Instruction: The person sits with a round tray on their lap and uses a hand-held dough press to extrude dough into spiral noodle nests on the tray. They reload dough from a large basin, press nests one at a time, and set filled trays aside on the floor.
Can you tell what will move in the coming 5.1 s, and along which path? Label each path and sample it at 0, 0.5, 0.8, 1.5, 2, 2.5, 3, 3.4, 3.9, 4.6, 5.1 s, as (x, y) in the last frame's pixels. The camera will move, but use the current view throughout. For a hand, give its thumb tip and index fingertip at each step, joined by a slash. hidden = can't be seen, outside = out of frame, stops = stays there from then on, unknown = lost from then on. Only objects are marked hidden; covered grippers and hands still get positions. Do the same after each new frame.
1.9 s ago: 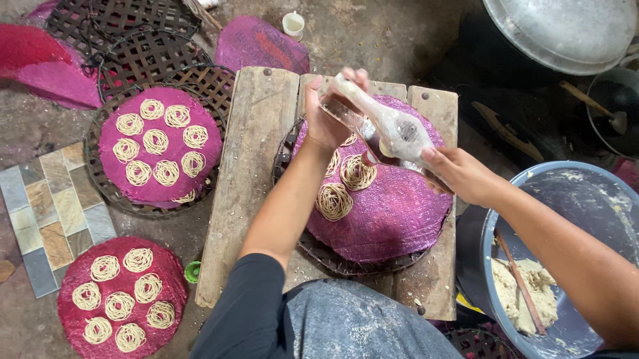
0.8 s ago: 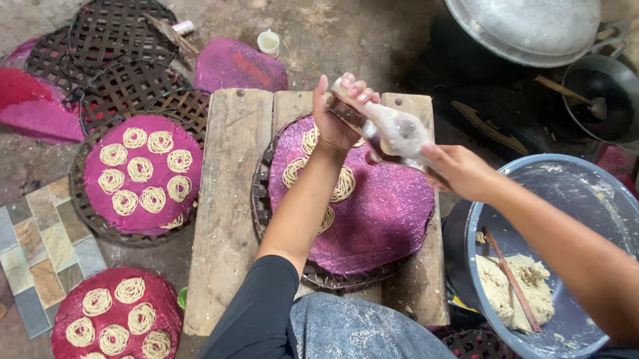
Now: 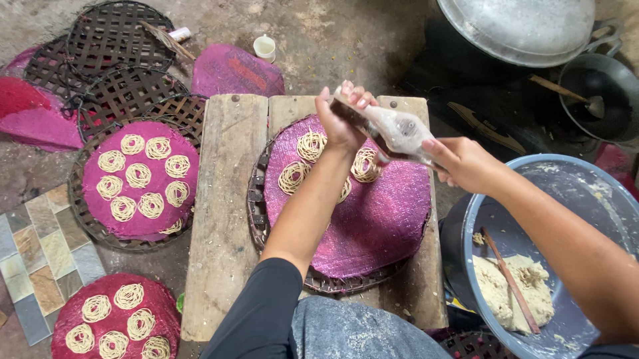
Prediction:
wooden dough press: (393, 132) (406, 125) (416, 127) (356, 223) (363, 220) (375, 206) (397, 197) (451, 205) (459, 199) (439, 323) outside
purple mat with noodle nests: (349, 197) (349, 197) (349, 197) (349, 197) (349, 197) (349, 197) (349, 197) (349, 197) (341, 195) (338, 208) (338, 208)
round woven bamboo tray: (337, 204) (337, 204) (337, 204) (337, 204) (337, 204) (337, 204) (337, 204) (337, 204) (334, 190) (331, 207) (331, 207)
left hand: (324, 85)/(345, 93) (362, 118)/(379, 136) (358, 138)/(355, 132) (272, 163)/(292, 182) (281, 169)/(296, 183) (329, 175)/(351, 189) (317, 239)/(317, 203) (277, 243)/(246, 216) (265, 142)/(278, 117) (450, 311)/(463, 296) (436, 310)/(454, 313)
right hand: (425, 143)/(427, 156) (436, 144)/(425, 154) (442, 147)/(433, 167) (382, 238)/(385, 248) (390, 236)/(393, 231) (407, 225)/(406, 226) (426, 230)/(408, 218) (463, 252)/(422, 232) (475, 252)/(433, 226) outside/(484, 303) outside

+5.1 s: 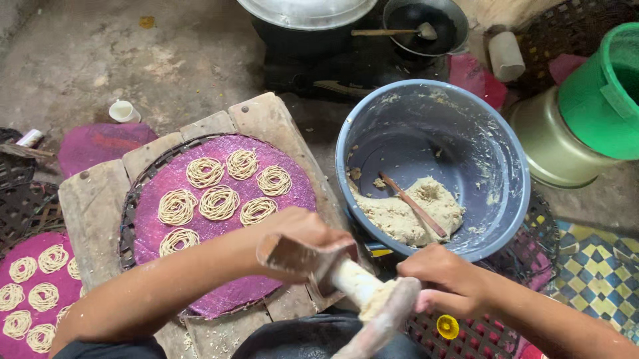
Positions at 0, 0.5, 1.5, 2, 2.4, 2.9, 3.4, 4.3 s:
wooden dough press: (354, 284) (402, 170) (367, 147) (355, 137) (357, 140) (351, 139) (349, 135) (299, 155)
left hand: (318, 254)/(339, 248) (376, 195)/(384, 192) (371, 169)/(371, 161) (357, 159)/(357, 152) (363, 161)/(361, 154) (359, 162)/(359, 155) (360, 153)/(361, 147) (308, 170)/(290, 132)
right hand: (418, 309)/(422, 290) (470, 164)/(477, 139) (377, 188)/(367, 185) (345, 166)/(347, 167) (350, 170)/(342, 152) (342, 139)/(341, 126) (350, 150)/(341, 148) (368, 169)/(374, 142)

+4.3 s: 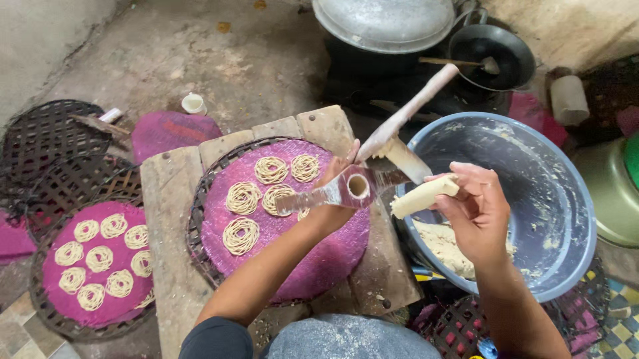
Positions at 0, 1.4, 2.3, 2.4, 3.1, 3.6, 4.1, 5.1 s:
wooden dough press: (364, 175) (267, 259) (293, 236) (306, 223) (298, 193) (296, 187) (307, 187) (266, 174)
left hand: (371, 191)/(360, 152) (279, 278)/(272, 254) (189, 220)/(218, 165) (202, 202)/(223, 169) (206, 168)/(215, 161) (204, 160)/(214, 152) (250, 201)/(262, 194) (153, 188)/(178, 163)
right hand: (441, 201)/(450, 177) (307, 254)/(302, 234) (355, 215)/(332, 256) (364, 207)/(348, 233) (338, 190)/(350, 202) (337, 182)/(350, 198) (335, 194)/(336, 198) (298, 179)/(291, 205)

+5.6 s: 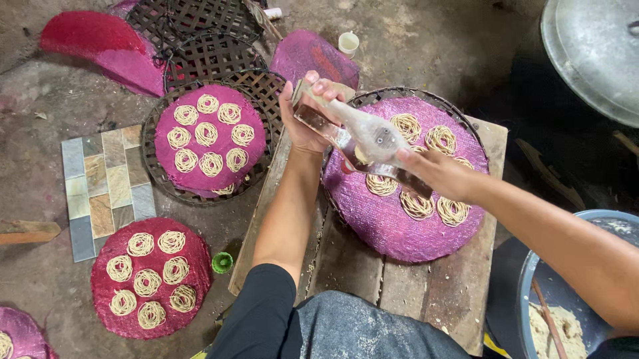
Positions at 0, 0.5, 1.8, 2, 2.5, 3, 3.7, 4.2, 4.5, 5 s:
wooden dough press: (371, 140) (365, 133) (418, 205) (435, 209) (426, 202) (433, 195) (471, 189) (456, 307) (429, 313) (422, 300)
left hand: (286, 82)/(307, 82) (279, 73)/(304, 74) (322, 129)/(375, 121) (352, 134)/(374, 147) (345, 135)/(371, 145) (353, 129)/(375, 140) (363, 209)/(366, 178) (310, 193)/(313, 178) (333, 148)/(330, 137) (345, 144)/(339, 141)
right hand: (404, 156)/(418, 163) (397, 148)/(402, 171) (455, 207)/(434, 248) (468, 214)/(459, 249) (451, 212)/(451, 219) (458, 209)/(451, 204) (496, 222)/(464, 222) (459, 343)/(483, 306) (442, 341)/(464, 312) (480, 164)/(484, 147)

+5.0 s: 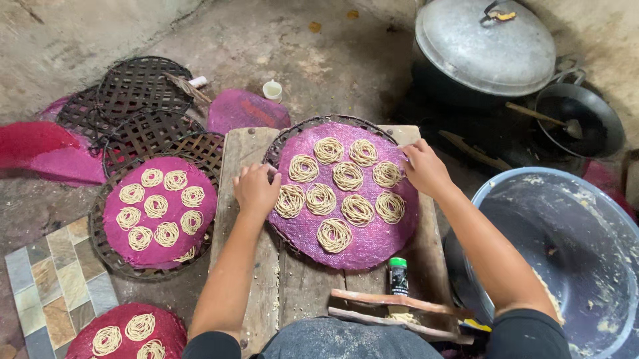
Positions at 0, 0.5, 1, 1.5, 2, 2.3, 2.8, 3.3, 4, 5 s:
purple mat with noodle nests: (344, 195) (337, 184) (340, 181) (331, 187) (331, 188) (333, 186) (277, 140) (29, 313) outside outside
left hand: (280, 174)/(274, 174) (273, 170)/(268, 169) (276, 169)/(269, 166) (269, 168)/(265, 165) (268, 169)/(265, 169) (270, 165)/(267, 163) (188, 142)/(186, 141) outside outside (263, 245)/(258, 229)
right hand: (395, 158)/(393, 144) (382, 144)/(382, 134) (379, 149)/(388, 140) (386, 152)/(389, 145) (380, 159)/(389, 150) (387, 155)/(391, 154) (339, 99)/(340, 100) (145, 197)/(148, 195) outside (443, 304)/(442, 263)

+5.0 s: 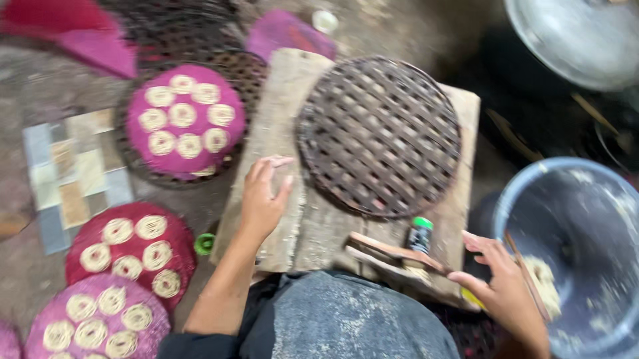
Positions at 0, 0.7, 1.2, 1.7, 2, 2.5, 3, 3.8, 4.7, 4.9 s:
wooden dough press: (411, 263) (445, 270) (325, 252) (298, 257) (295, 261) (288, 239) (247, 231) (276, 204) (477, 176) (520, 184)
round woven bamboo tray: (378, 138) (368, 167) (366, 177) stops
purple mat with orange print: hidden hidden hidden hidden hidden outside (509, 198) (384, 162) (370, 144) (379, 77)
left hand: (290, 180)/(288, 163) (344, 251)/(349, 236) (349, 273)/(353, 255) (340, 266)/(341, 248) (341, 270)/(343, 252) (328, 244)/(327, 227) (278, 237)/(271, 221) (302, 207)/(301, 194) (320, 103)/(314, 99) (342, 68)/(344, 58)
right hand: (453, 277)/(463, 239) (454, 307)/(453, 268) (475, 334)/(501, 303) (452, 354)/(453, 351) (418, 338)/(422, 332) outside (419, 194)/(415, 189) (341, 165)/(330, 144) (461, 225)/(449, 204) (491, 228)/(483, 210)

